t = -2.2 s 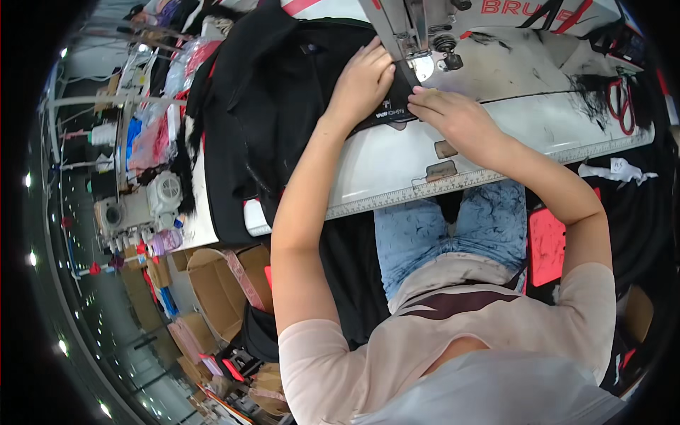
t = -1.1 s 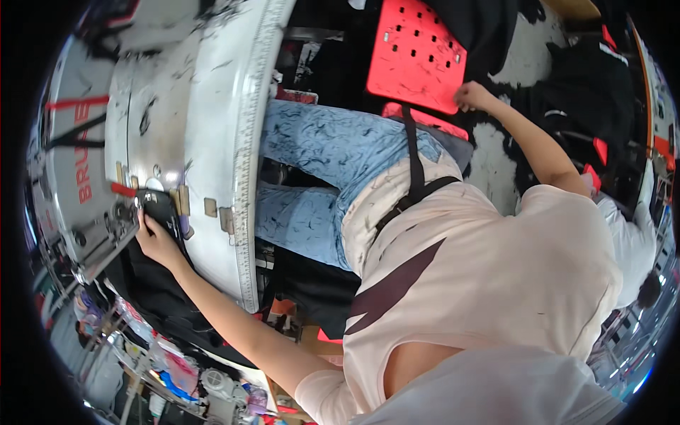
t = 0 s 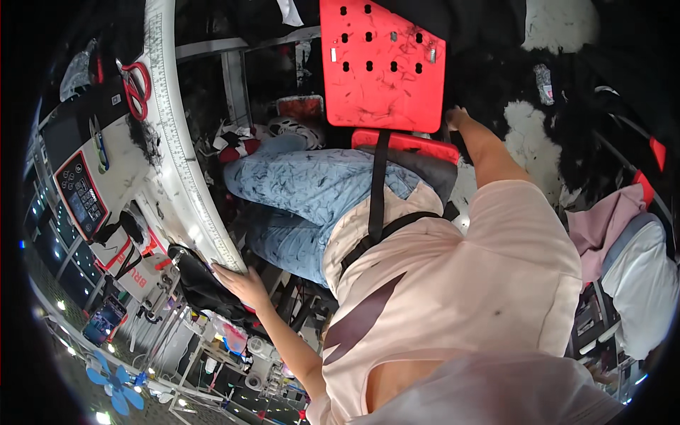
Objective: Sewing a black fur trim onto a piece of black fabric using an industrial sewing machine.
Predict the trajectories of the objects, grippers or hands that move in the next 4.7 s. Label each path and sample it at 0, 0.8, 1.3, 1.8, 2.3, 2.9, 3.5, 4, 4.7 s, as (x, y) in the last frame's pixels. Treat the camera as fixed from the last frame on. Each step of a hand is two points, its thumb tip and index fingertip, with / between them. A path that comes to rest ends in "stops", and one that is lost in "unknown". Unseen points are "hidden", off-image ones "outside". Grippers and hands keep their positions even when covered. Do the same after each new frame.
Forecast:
black fur trim strip: hidden (219, 226) (172, 272) (194, 277) (233, 329) (281, 286) (248, 244) (243, 281) (242, 290)
red-handled scissors: (132, 83) (132, 83) (132, 83) (132, 83) (132, 83) (132, 83) (132, 83) (132, 83) (142, 37)
left hand: (247, 267)/(213, 265) (251, 257)/(227, 255) (188, 260)/(182, 242) (185, 277)/(172, 272) (212, 359)/(216, 356) (287, 335)/(294, 333) (235, 256)/(254, 252) (210, 284)/(212, 275) (221, 289)/(218, 279)
right hand: (449, 129)/(447, 122) (64, 173)/(68, 150) (143, 302)/(130, 285) (169, 291)/(163, 289) (262, 279)/(254, 268) (223, 136)/(222, 141) (262, 255)/(269, 256) (211, 189)/(203, 174) (159, 48)/(169, 35)

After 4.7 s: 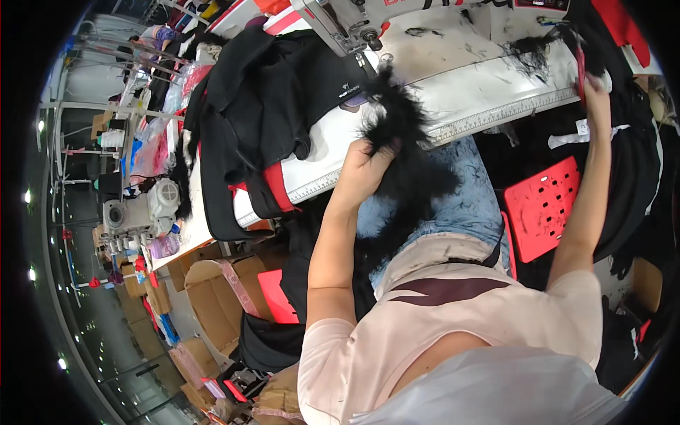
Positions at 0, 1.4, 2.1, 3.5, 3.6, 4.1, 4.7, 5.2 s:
black fur trim strip: (412, 175) (419, 201) (426, 208) (427, 200) (427, 200) (427, 203) (420, 201) (419, 204)
red-handled scissors: (580, 62) (472, 181) (476, 188) (522, 119) (519, 143) (480, 177) (564, 110) (565, 42)
left hand: (395, 140)/(403, 133) (409, 141)/(418, 150) (428, 153)/(434, 161) (445, 151)/(443, 153) (437, 145)/(433, 144) (443, 141)/(433, 136) (431, 154)/(426, 145) (418, 150)/(418, 146)
right hand: (572, 75)/(571, 75) (474, 202)/(467, 199) (477, 215)/(472, 204) (476, 140)/(482, 127) (491, 159)/(493, 147) (472, 197)/(482, 191) (561, 127)/(566, 128) (549, 57)/(555, 53)

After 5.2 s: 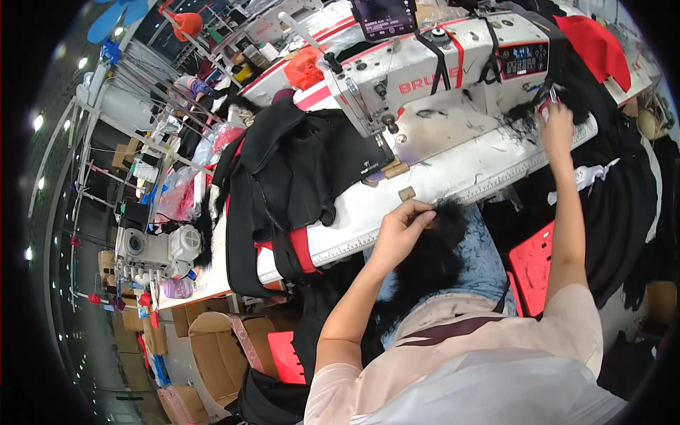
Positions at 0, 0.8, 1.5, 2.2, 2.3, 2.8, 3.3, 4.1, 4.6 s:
black fur trim strip: (430, 260) (463, 229) (464, 204) stops
left hand: (430, 213)/(429, 211) (365, 151)/(366, 144) (383, 158)/(381, 151) stops
right hand: (539, 117)/(544, 112) (425, 165)/(412, 161) (411, 151)/(398, 148) (405, 149)/(394, 141) (404, 148)/(394, 139) (397, 145)/(394, 138) (398, 141)/(398, 140) (409, 150)/(394, 145) (404, 147)/(392, 141)

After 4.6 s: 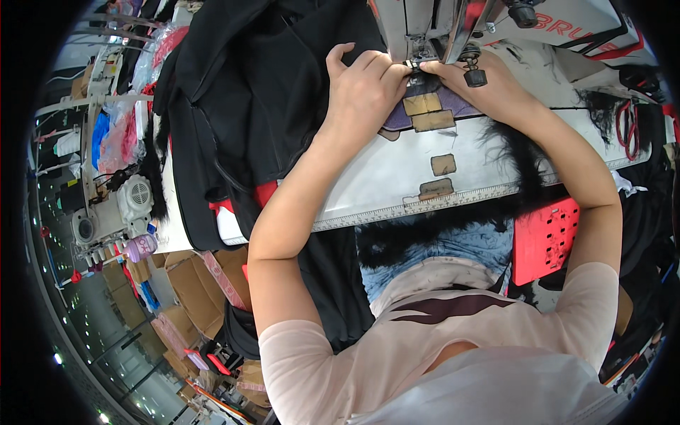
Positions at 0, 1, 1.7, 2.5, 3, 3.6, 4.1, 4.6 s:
left hand: (404, 83)/(403, 74) (401, 75)/(396, 69) (399, 71)/(393, 70) (391, 67)/(392, 65) (390, 78)/(393, 73) (402, 83)/(401, 75) (398, 82)/(403, 74) (395, 83)/(398, 77)
right hand: (443, 80)/(425, 66) (440, 66)/(445, 58) (442, 66)/(434, 59) (441, 64)/(429, 56) (446, 69)/(436, 59) (447, 82)/(439, 72) (446, 79)/(434, 65) (444, 78)/(426, 65)

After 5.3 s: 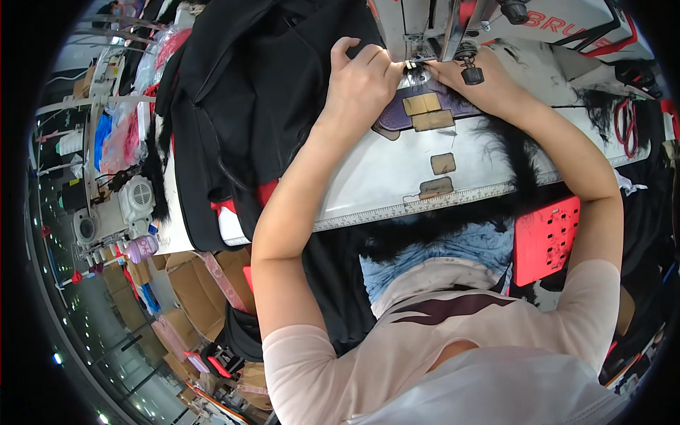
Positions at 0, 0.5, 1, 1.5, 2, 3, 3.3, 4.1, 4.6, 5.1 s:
black fur trim strip: (510, 204) (511, 203) (510, 206) (512, 206) (479, 194) (446, 195) (442, 192) (391, 208) stops
left hand: (391, 74)/(395, 70) (396, 76)/(399, 68) (393, 71)/(395, 67) (396, 68)/(398, 62) (412, 92)/(400, 74) (389, 97)/(394, 73) (387, 81)/(393, 61) (348, 128)/(351, 111) (398, 92)/(402, 84) (394, 87)/(401, 75)
right hand: (433, 72)/(442, 69) (438, 73)/(427, 65) (431, 67)/(446, 68) (434, 65)/(432, 61) (432, 125)/(424, 115) (458, 84)/(429, 81) (450, 81)/(440, 69) (457, 79)/(452, 65) (466, 73)/(459, 60) (452, 70)/(464, 64)

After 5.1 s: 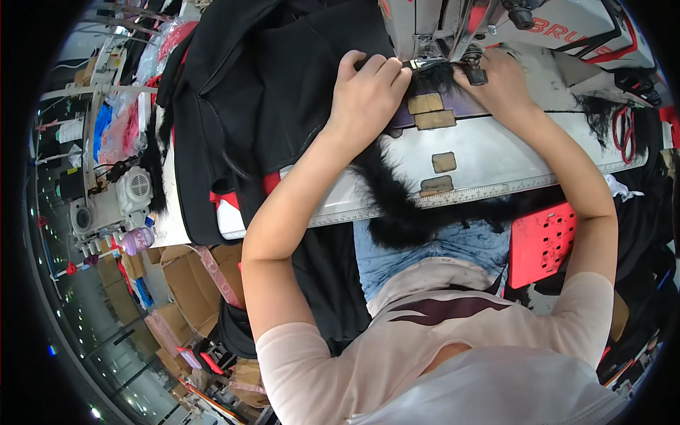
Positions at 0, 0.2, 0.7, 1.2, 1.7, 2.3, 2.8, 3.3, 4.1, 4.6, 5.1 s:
black fur trim strip: (395, 207) (395, 204) (398, 207) (399, 207) (399, 207) (395, 208) (400, 209) (402, 210) (406, 216) (408, 207) (420, 203)
left hand: (397, 86)/(405, 74) (393, 79)/(403, 68) (396, 77)/(404, 69) (399, 72)/(403, 70) (396, 72)/(402, 68) (414, 94)/(416, 86) (393, 99)/(406, 83) (391, 91)/(400, 76) (408, 103)/(408, 96) (394, 98)/(398, 88) (395, 81)/(404, 71)
right hand: (455, 72)/(466, 66) (450, 71)/(470, 68) (453, 71)/(464, 61) (449, 65)/(486, 71) (446, 62)/(484, 70) (475, 84)/(478, 72) (458, 83)/(443, 71) (455, 85)/(435, 74) (444, 84)/(436, 73) (441, 82)/(445, 71) (448, 72)/(453, 63)

